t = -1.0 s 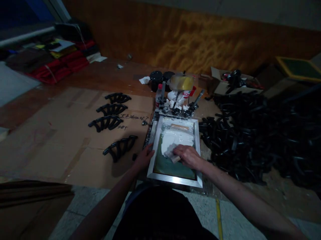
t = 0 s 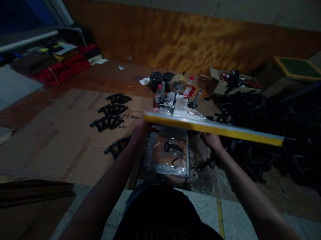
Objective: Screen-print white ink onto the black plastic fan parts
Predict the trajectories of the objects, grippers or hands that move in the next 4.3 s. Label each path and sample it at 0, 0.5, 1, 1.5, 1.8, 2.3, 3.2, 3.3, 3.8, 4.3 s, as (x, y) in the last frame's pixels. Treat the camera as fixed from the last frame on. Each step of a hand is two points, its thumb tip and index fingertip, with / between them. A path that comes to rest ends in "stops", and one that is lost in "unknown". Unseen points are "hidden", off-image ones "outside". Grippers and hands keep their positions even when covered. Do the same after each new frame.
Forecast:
aluminium screen-printing frame: (198, 124) (195, 122) (195, 122) (194, 131) (176, 148) (176, 147) (187, 137) (194, 128) (196, 122) (196, 122)
small ink squeegee: hidden hidden hidden hidden (176, 126) (171, 152) (177, 114) hidden hidden hidden
black plastic fan part: (173, 147) (134, 152) (106, 155) (105, 155) (105, 155) (105, 155) (105, 155) (105, 155) (102, 155) (101, 154)
black plastic fan part: hidden hidden (201, 147) (172, 146) hidden hidden hidden (172, 146) stops
right hand: (199, 129)/(198, 131) (177, 155)/(172, 153) (203, 149)/(199, 144) (181, 150)/(177, 145) (194, 129)/(197, 121) (178, 156)/(174, 156) (206, 122)/(203, 122) unknown

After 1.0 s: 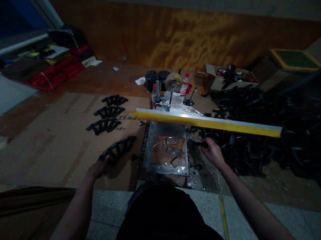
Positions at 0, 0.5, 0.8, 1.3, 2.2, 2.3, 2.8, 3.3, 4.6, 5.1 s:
aluminium screen-printing frame: (193, 121) (190, 129) (174, 148) (174, 147) (183, 137) (189, 127) (190, 121) stops
small ink squeegee: hidden hidden (173, 125) (169, 151) (173, 113) stops
nested row of black plastic parts: (124, 145) (124, 145) (124, 145) (124, 145) (124, 145) (124, 145) (123, 145) (125, 144) (105, 140) (103, 142)
black plastic fan part: (110, 153) (110, 153) (110, 153) (110, 153) (110, 153) (110, 153) (107, 153) (108, 152) (90, 141) (90, 144)
black plastic fan part: (104, 159) (101, 159) (101, 159) (101, 159) (101, 159) (101, 159) (100, 159) (100, 157) (81, 143) (83, 145)
black plastic fan part: (199, 145) (169, 145) hidden hidden hidden (168, 147) (167, 144) (169, 145) (162, 143) (168, 146)
left hand: (112, 154)/(111, 164) (142, 116)/(153, 117) (151, 151)/(149, 143) (153, 151)/(152, 146) (140, 124)/(151, 127) (140, 113)/(152, 115) (126, 153)/(123, 149) (123, 154)/(122, 149) (104, 150)/(102, 143) (150, 154)/(154, 157)
right hand: (201, 147)/(198, 142) (180, 149)/(175, 144) (192, 127)/(194, 118) (176, 155)/(172, 155) (204, 119)/(201, 120) unknown

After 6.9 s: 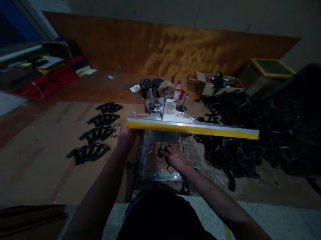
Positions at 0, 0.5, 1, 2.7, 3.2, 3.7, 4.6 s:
aluminium screen-printing frame: (183, 126) (170, 153) (170, 153) (168, 127) (181, 125) (172, 154) (171, 153)
small ink squeegee: hidden (168, 131) (167, 156) hidden hidden (168, 130) (165, 159)
black plastic fan part: (162, 151) hidden hidden (108, 171) (110, 171) stops
left hand: (137, 116)/(143, 121) (148, 153)/(146, 146) (149, 154)/(147, 148) (114, 175)/(113, 177) (134, 125)/(139, 131) (145, 152)/(145, 147) (148, 156)/(146, 150)
right hand: (166, 157)/(161, 153) (181, 134)/(182, 124) (171, 158)/(168, 159) unknown

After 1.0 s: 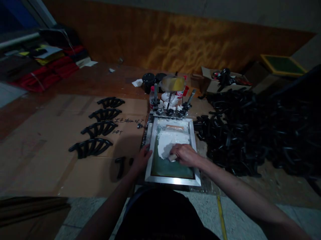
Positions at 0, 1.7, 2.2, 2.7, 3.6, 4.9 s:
aluminium screen-printing frame: (173, 150) (171, 124) (184, 123) (175, 151) (173, 150) (173, 124)
small ink squeegee: (171, 153) hidden hidden (172, 127) (167, 156) hidden
left hand: (152, 151)/(150, 145) (117, 170)/(115, 172) (139, 121)/(144, 127) (149, 149)/(149, 143) (152, 153)/(149, 147) unknown

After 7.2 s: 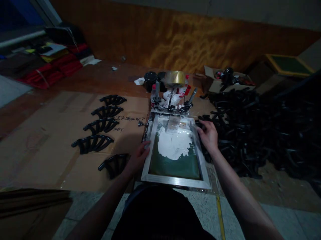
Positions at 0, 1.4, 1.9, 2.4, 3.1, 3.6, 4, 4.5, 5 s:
aluminium screen-printing frame: (175, 149) (190, 131) (194, 122) (194, 122) (177, 148) (172, 148) (172, 148) (185, 138) (170, 113)
small ink squeegee: (174, 124) (174, 124) (174, 124) (174, 124) (174, 124) (168, 150) (166, 153) (174, 112) hidden
black plastic fan part: hidden (170, 148) (130, 161) (100, 171) stops
left hand: (150, 147)/(150, 143) (145, 116)/(151, 114) unknown
right hand: (197, 128)/(198, 122) (202, 124)/(199, 127) (167, 155)/(165, 156) (189, 144)/(187, 138) (197, 133)/(195, 130) (174, 152)/(170, 152) (172, 154)/(168, 154) (202, 115)/(199, 114) (164, 154)/(163, 155)

